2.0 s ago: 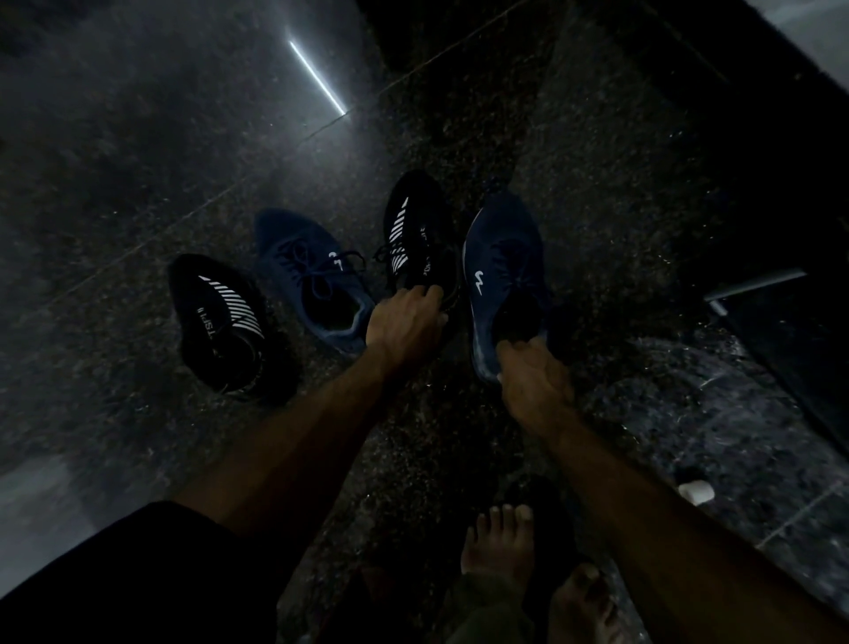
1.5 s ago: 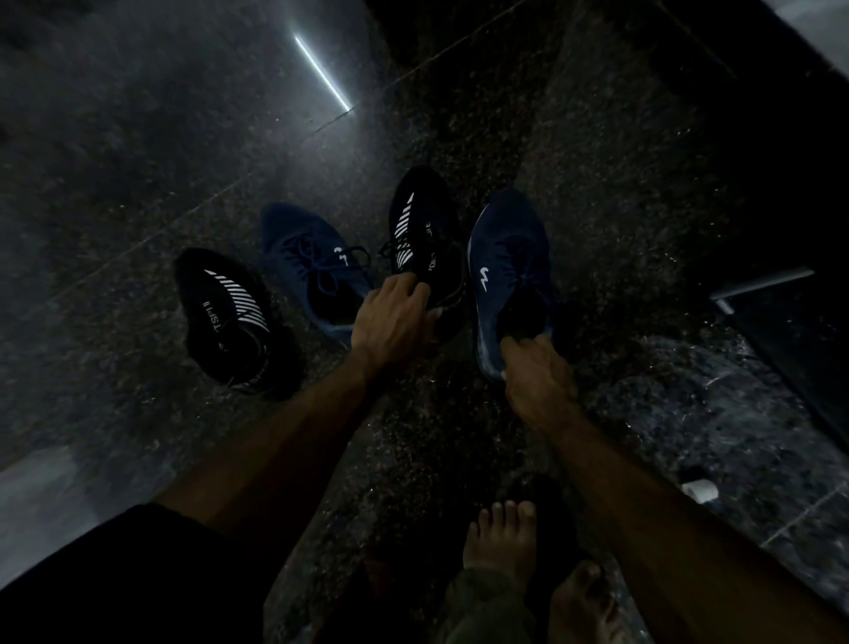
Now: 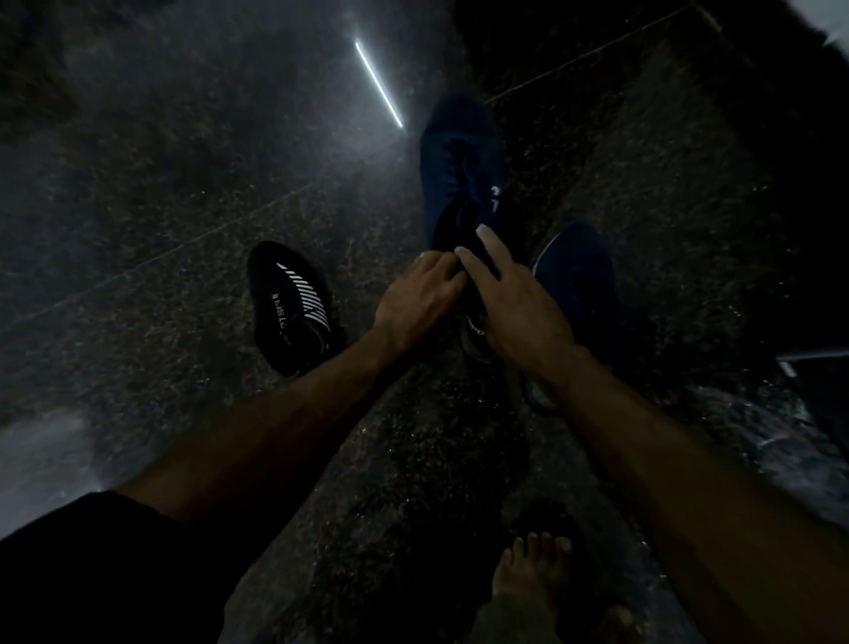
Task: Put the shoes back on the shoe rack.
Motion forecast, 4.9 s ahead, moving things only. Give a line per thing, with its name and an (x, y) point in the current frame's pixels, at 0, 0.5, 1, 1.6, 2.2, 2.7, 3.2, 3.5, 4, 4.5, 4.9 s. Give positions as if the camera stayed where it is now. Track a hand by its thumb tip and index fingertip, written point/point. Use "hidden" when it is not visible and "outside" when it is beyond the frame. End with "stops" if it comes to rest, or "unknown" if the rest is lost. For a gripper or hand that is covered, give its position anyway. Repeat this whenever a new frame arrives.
navy blue sneaker: (577, 299) (577, 299) (577, 299) (604, 317) (603, 318) (570, 313) outside hidden hidden hidden hidden
navy blue sneaker: (462, 183) (539, 187) (644, 235) (667, 326) (658, 343) (670, 343) outside hidden hidden hidden hidden
left hand: (455, 299)/(456, 282) (535, 288)/(531, 258) (582, 380)/(596, 312) (578, 403)/(580, 380) (579, 397)/(581, 376) (541, 517)/(525, 485) (754, 352)/(782, 311) unknown
right hand: (484, 312)/(463, 244) (550, 286)/(551, 282) (648, 329)/(665, 300) (692, 427)/(689, 408) (633, 444)/(641, 411) (664, 423)/(652, 405) outside unknown

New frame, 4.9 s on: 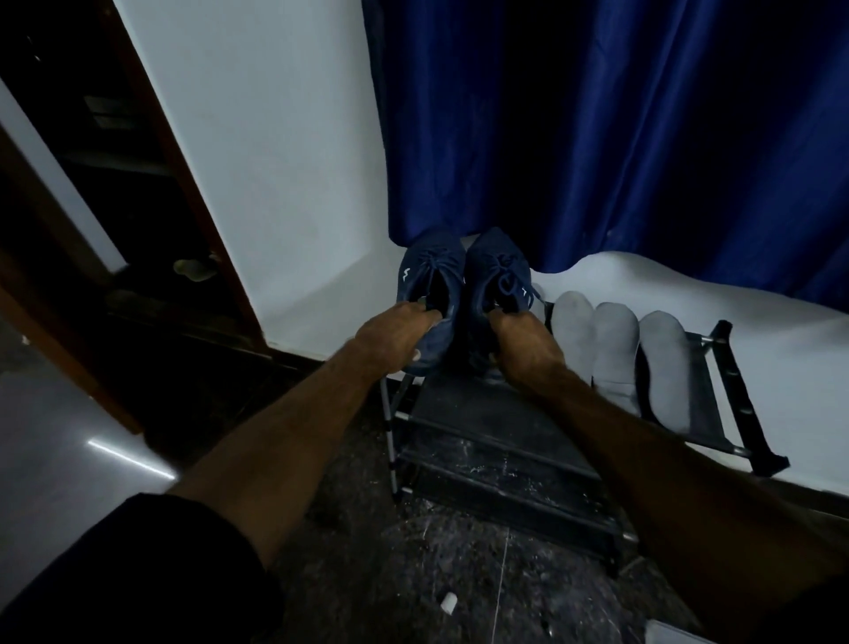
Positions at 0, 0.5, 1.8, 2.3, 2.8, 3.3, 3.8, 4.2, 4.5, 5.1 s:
navy blue sneaker: (431, 295) (434, 300) (434, 305) (435, 302) (433, 300) (430, 314) stops
navy blue sneaker: (499, 295) (497, 304) (494, 313) (495, 312) (493, 317) stops
left hand: (415, 349)/(421, 332) (418, 345)/(428, 312) (421, 345)/(431, 320) (440, 346)/(443, 306) (448, 357)/(455, 306) (497, 394)/(503, 344) (607, 426)/(596, 389) (616, 400)/(600, 405) (608, 391)/(597, 397) (622, 400)/(599, 381)
right hand: (498, 343)/(492, 318) (497, 350)/(491, 325) (492, 351)/(490, 318) (495, 354)/(492, 312) (514, 369)/(509, 321) (543, 402)/(556, 354) (668, 421)/(691, 396) (694, 413)/(706, 419) (687, 408)/(694, 417) (671, 404)/(687, 409)

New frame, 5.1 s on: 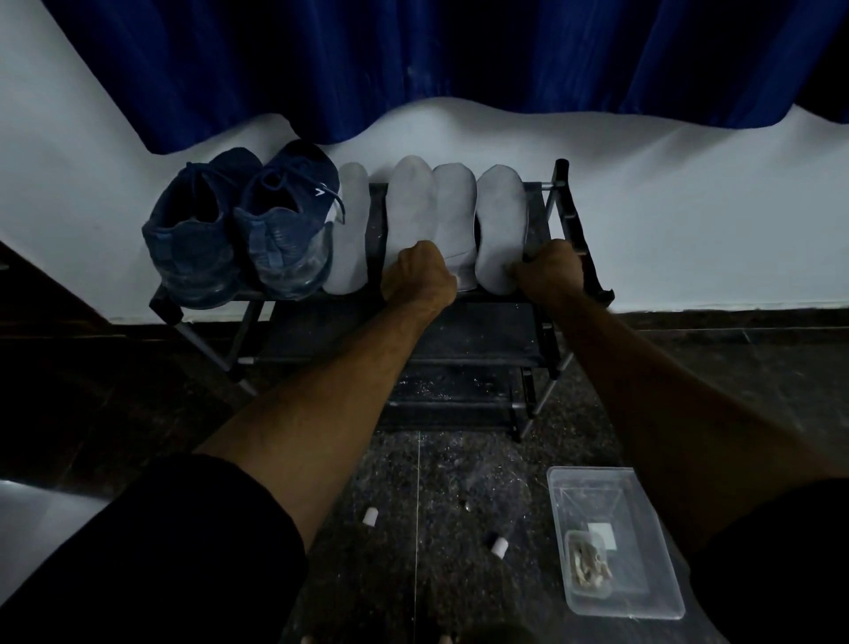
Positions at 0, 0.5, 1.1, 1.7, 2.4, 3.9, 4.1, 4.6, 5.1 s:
gray insole with creased heel: (454, 226) (454, 226) (460, 224) (459, 261) (445, 299) (431, 356) (435, 338) (452, 324) (452, 321)
gray insole: (500, 228) (501, 222) (519, 230) (527, 223) (511, 330) (487, 386) (481, 359) (487, 332) (489, 331)
left hand: (453, 275)/(428, 261) (446, 282)/(428, 269) (456, 256)/(443, 253) (454, 290)/(452, 283) (431, 359)/(413, 290) (420, 418)/(417, 367) (427, 382)/(422, 336) (448, 344)/(441, 306) (448, 344)/(434, 307)
right hand: (507, 266)/(527, 267) (527, 257)/(532, 259) (539, 260)/(539, 258) (544, 270)/(549, 268) (534, 359)/(531, 367) (516, 414)/(516, 415) (510, 372)/(507, 379) (512, 331)/(516, 329) (518, 332)/(522, 328)

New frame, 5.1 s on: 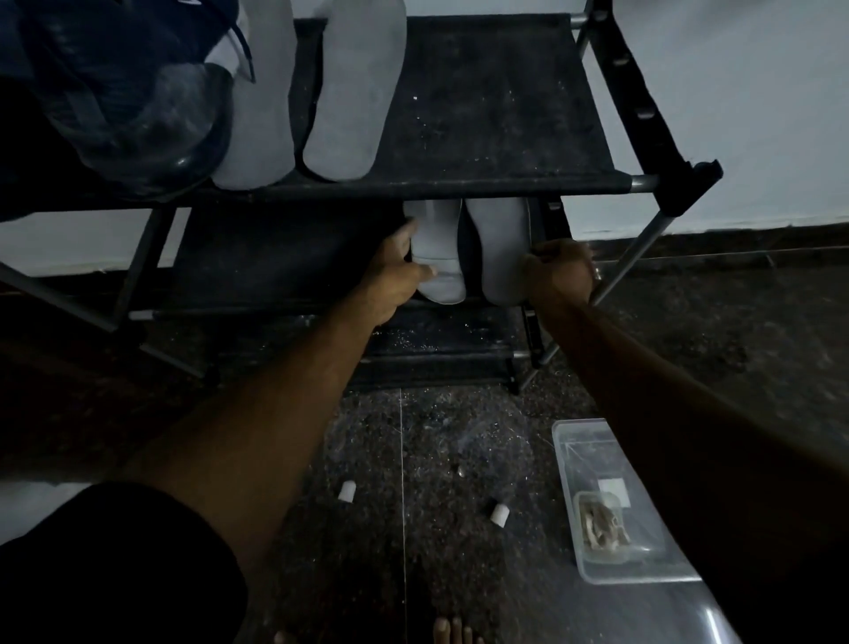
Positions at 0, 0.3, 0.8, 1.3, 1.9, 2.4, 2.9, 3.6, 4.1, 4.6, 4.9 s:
gray insole: (263, 93) (263, 93) (263, 93) (263, 93) (263, 93) (263, 93) (267, 80) (302, 83) (364, 108) (366, 97) (344, 97)
gray insole: (356, 82) (356, 82) (356, 82) (356, 82) (356, 82) (365, 77) (368, 76) (432, 74) (451, 83) (447, 92) (463, 83)
left hand: (432, 278)/(411, 228) (434, 281)/(415, 228) (438, 277)/(415, 226) (423, 264)/(401, 231) (199, 156)/(238, 189) (212, 192)/(232, 198) (238, 168)/(246, 174) (305, 156)/(301, 163) (343, 170)/(348, 185) (338, 184)/(331, 176) (308, 207)/(304, 201)
right hand: (528, 258)/(534, 252) (529, 254)/(538, 248) (526, 252)/(536, 249) (505, 246)/(525, 238) (355, 75)/(375, 128) (347, 126)/(386, 125) (335, 135)/(384, 129) (446, 124)/(451, 132) (467, 131)/(475, 132) (469, 138)/(487, 119) (480, 157)/(516, 161)

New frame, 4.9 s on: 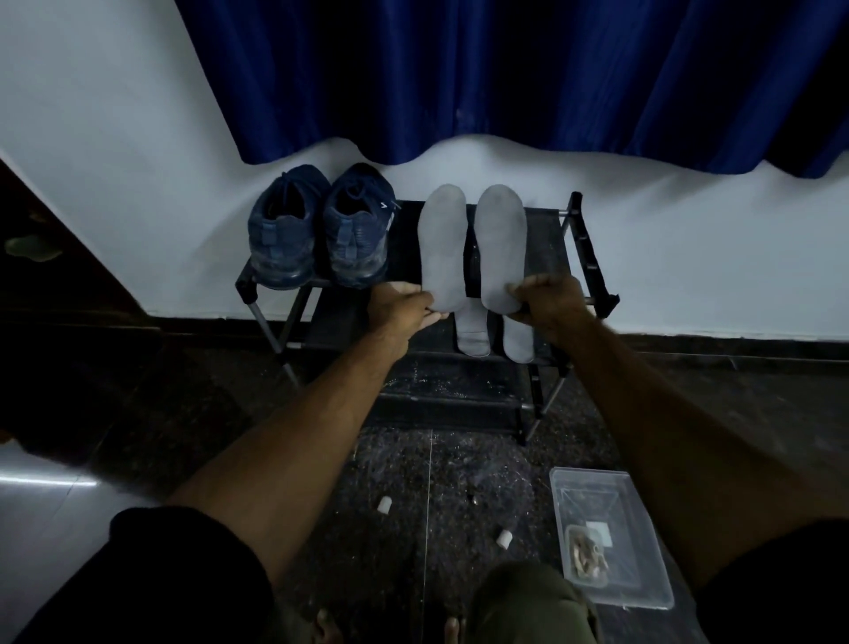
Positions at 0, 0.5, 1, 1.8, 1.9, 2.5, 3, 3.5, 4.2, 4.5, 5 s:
gray insole: (443, 248) (416, 312) (375, 377) (393, 328) (396, 320) (396, 313) stops
gray insole: (500, 248) (470, 325) (426, 388) (432, 332) (432, 324) (431, 315) stops
left hand: (434, 299)/(430, 295) (402, 388)/(401, 382) (362, 449)/(363, 447) (382, 366)/(378, 364) (384, 354)/(380, 352) (388, 337)/(384, 338) (391, 348)/(379, 334) (389, 347)/(378, 333) (384, 351)/(370, 339) (349, 367)/(349, 362) (119, 434)/(120, 427)
right hand: (507, 286)/(520, 290) (477, 370)/(496, 378) (436, 428)/(447, 436) (437, 358)/(446, 359) (436, 345)/(445, 347) (435, 329)/(440, 340) (428, 350)/(438, 336) (428, 346)/(441, 333) (424, 353)/(440, 337) (396, 367)/(411, 346) (214, 410)/(233, 384)

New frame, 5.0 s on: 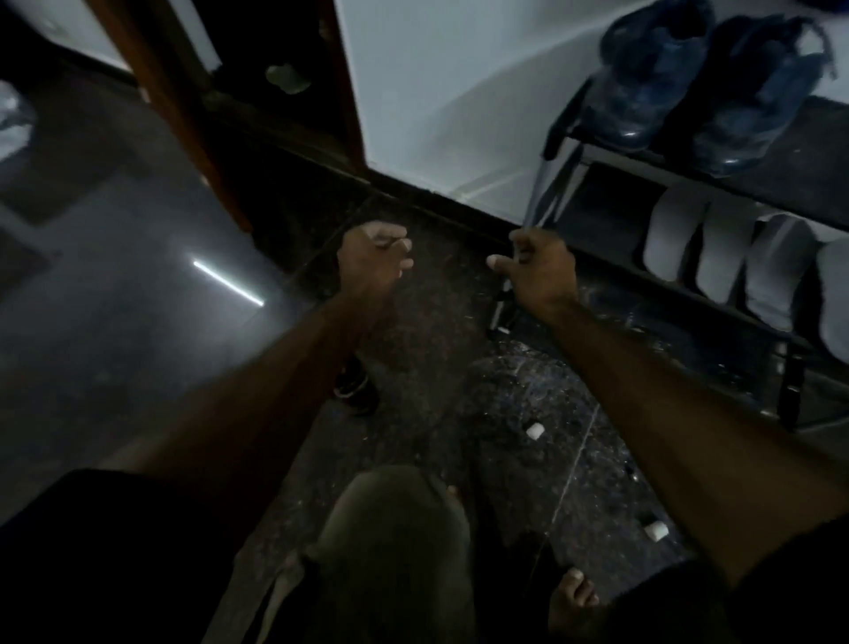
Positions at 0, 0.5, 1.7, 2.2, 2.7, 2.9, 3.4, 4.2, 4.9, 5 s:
black sneaker with white stripes: (350, 382) (350, 382) (350, 382) (325, 362) (322, 363) (320, 363) (306, 389) (272, 386) (272, 386) (278, 381)
black sneaker with white stripes: (203, 443) (203, 443) (203, 443) (203, 443) (203, 442) (204, 444) (206, 432) (242, 341) (345, 348) (350, 358)
left hand: (404, 244)/(401, 239) (256, 328)/(254, 324) (283, 415)/(281, 413) (259, 440)/(252, 437) (256, 456)/(230, 450) (258, 467)/(240, 467) (245, 443)/(238, 439) (271, 373)/(265, 365) (339, 386)/(326, 370) (340, 403)/(324, 391)
right hand: (491, 258)/(510, 240) (338, 309)/(356, 288) (331, 399)/(331, 374) (335, 404)/(335, 379) (347, 393)/(347, 392) (345, 393)/(346, 390) (333, 426)/(332, 425) (261, 344)/(292, 359) (376, 358)/(384, 357) (386, 367)/(392, 368)

